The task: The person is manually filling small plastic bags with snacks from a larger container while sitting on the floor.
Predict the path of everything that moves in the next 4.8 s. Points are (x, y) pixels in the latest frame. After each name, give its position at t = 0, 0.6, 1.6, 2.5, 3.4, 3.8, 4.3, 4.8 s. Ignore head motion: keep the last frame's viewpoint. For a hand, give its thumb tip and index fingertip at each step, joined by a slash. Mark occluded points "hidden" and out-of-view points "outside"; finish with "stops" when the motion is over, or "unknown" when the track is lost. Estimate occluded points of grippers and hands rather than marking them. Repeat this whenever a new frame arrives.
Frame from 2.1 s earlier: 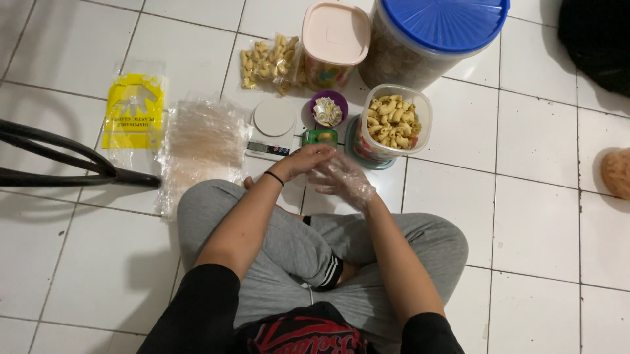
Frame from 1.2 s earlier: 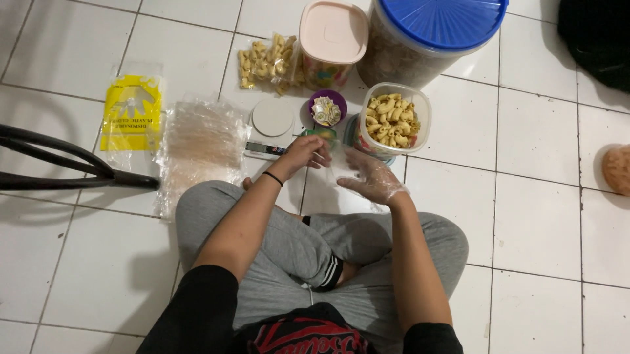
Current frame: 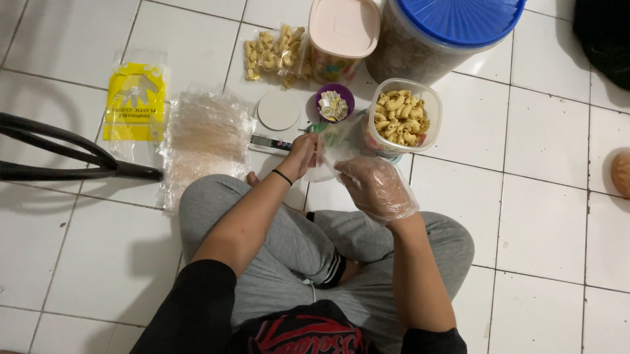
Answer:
small clear plastic bag: (337, 149) (333, 150) (310, 136) (337, 151) (339, 156) (346, 161) (338, 137) (332, 150)
open floral snack container: (401, 120) (401, 120) (386, 142) (388, 150) stops
left hand: (316, 138)/(324, 140) (324, 133)/(330, 142) (329, 136)/(327, 148) (340, 145)/(324, 143) (339, 149)/(329, 158) (337, 156)/(324, 163) (312, 111)/(312, 120) (316, 142)/(320, 147)
right hand: (342, 175)/(338, 173) (333, 172)/(328, 162) (363, 175)/(368, 167) (339, 165)/(347, 172) (337, 165)/(340, 170) (362, 164)/(364, 156) (371, 151)/(364, 143) (357, 158)/(353, 132)

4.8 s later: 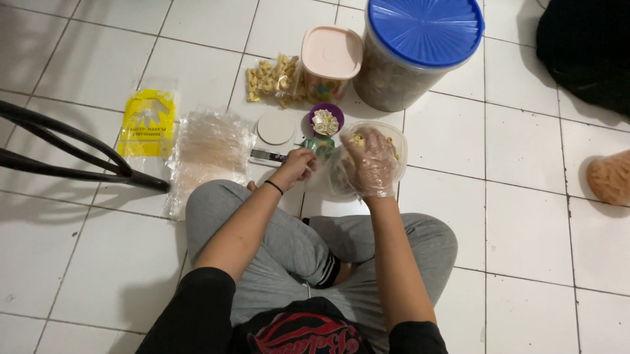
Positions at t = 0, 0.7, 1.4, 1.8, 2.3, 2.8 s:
right hand: (347, 161)/(343, 138) (348, 148)/(353, 140) (333, 166)/(341, 166) (331, 169)/(335, 158) (320, 157)/(324, 152) (326, 165)/(333, 166)

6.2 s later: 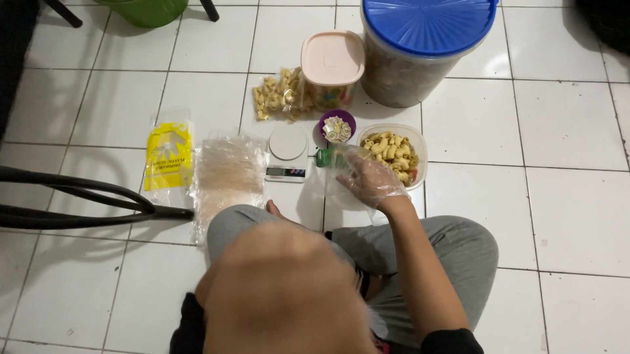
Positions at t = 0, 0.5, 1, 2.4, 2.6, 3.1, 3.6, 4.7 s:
small clear plastic bag: (340, 172) (334, 176) (338, 175) (339, 175) (337, 175) (332, 178) (326, 182) (321, 168)
right hand: (340, 179)/(343, 157) (331, 184)/(337, 163) (342, 185)/(346, 171) (338, 194)/(347, 190) (342, 190)/(344, 183) (325, 196)/(328, 177) (325, 205)/(329, 191) (379, 158)/(384, 131)

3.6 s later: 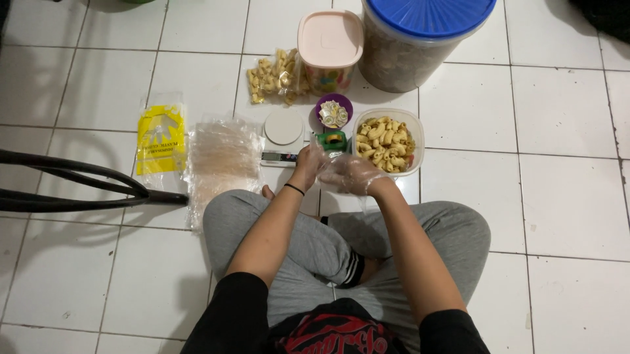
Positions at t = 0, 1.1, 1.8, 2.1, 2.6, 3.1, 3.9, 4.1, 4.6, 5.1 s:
small clear plastic bag: (325, 159) (319, 147) (326, 147) (329, 148) (331, 153) (329, 144) stops
handful of yellow tube snacks: hidden hidden (378, 132) (364, 117) (330, 137) hidden hidden hidden hidden hidden
left hand: (319, 150)/(326, 150) (314, 144)/(319, 146) (319, 145)/(325, 152) (318, 147)/(317, 143) (327, 156)/(328, 157) (315, 132)/(329, 133) stops
right hand: (324, 181)/(328, 168) (381, 134)/(386, 106) (379, 136)/(378, 127) (346, 130)/(345, 112) (327, 153)/(329, 132) (330, 166)/(333, 154) (374, 136)/(374, 115) (367, 161)/(363, 128) (368, 154)/(372, 140) (372, 143)/(374, 136)

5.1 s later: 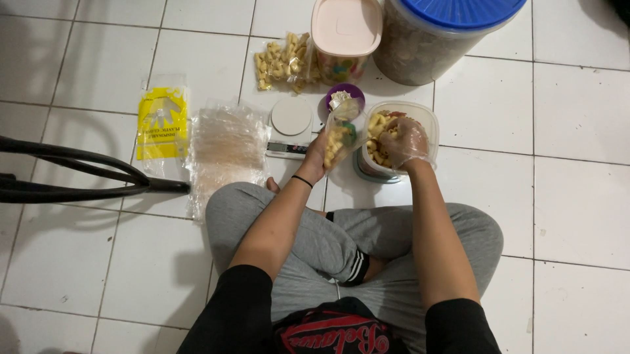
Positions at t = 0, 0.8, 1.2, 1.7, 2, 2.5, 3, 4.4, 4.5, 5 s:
handful of yellow tube snacks: (394, 131) (417, 100) (393, 99) (385, 98) (383, 104) hidden hidden hidden hidden hidden
right hand: (385, 139)/(388, 131) (403, 84)/(407, 83) (377, 82)/(384, 81) (374, 82)/(382, 79) (367, 86)/(373, 88) (359, 91)/(360, 96) (400, 123)/(408, 107) (385, 145)/(385, 126) (378, 138)/(386, 134) (392, 138)/(397, 126)

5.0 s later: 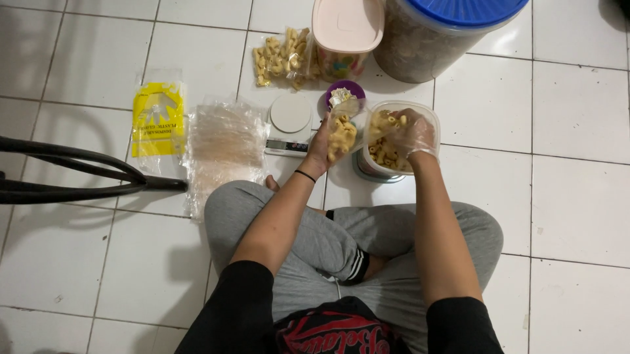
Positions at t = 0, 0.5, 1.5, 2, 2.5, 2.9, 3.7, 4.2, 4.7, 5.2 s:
small clear plastic bag: (343, 131) (345, 134) (349, 136) (345, 134) (343, 131) (334, 117) (286, 98) (292, 95) (293, 96) (300, 97)
handful of yellow tube snacks: (396, 121) (419, 100) (376, 98) (373, 104) hidden hidden hidden hidden hidden hidden
left hand: (323, 112)/(344, 121) (328, 113)/(347, 124) (332, 116)/(359, 132) (329, 111)/(352, 128) (326, 105)/(349, 118) (309, 104)/(330, 113) (263, 91)/(281, 98) (269, 90)/(288, 91) (268, 88)/(295, 93) (277, 96)/(294, 92)
right hand: (390, 131)/(395, 119) (407, 100)/(411, 90) (355, 89)/(366, 77) (350, 92)/(356, 85) (343, 109)/(343, 97) (382, 109)/(377, 109) (321, 209)/(325, 193) (289, 194)/(285, 185) (286, 194)/(285, 189) (314, 160)/(316, 157)

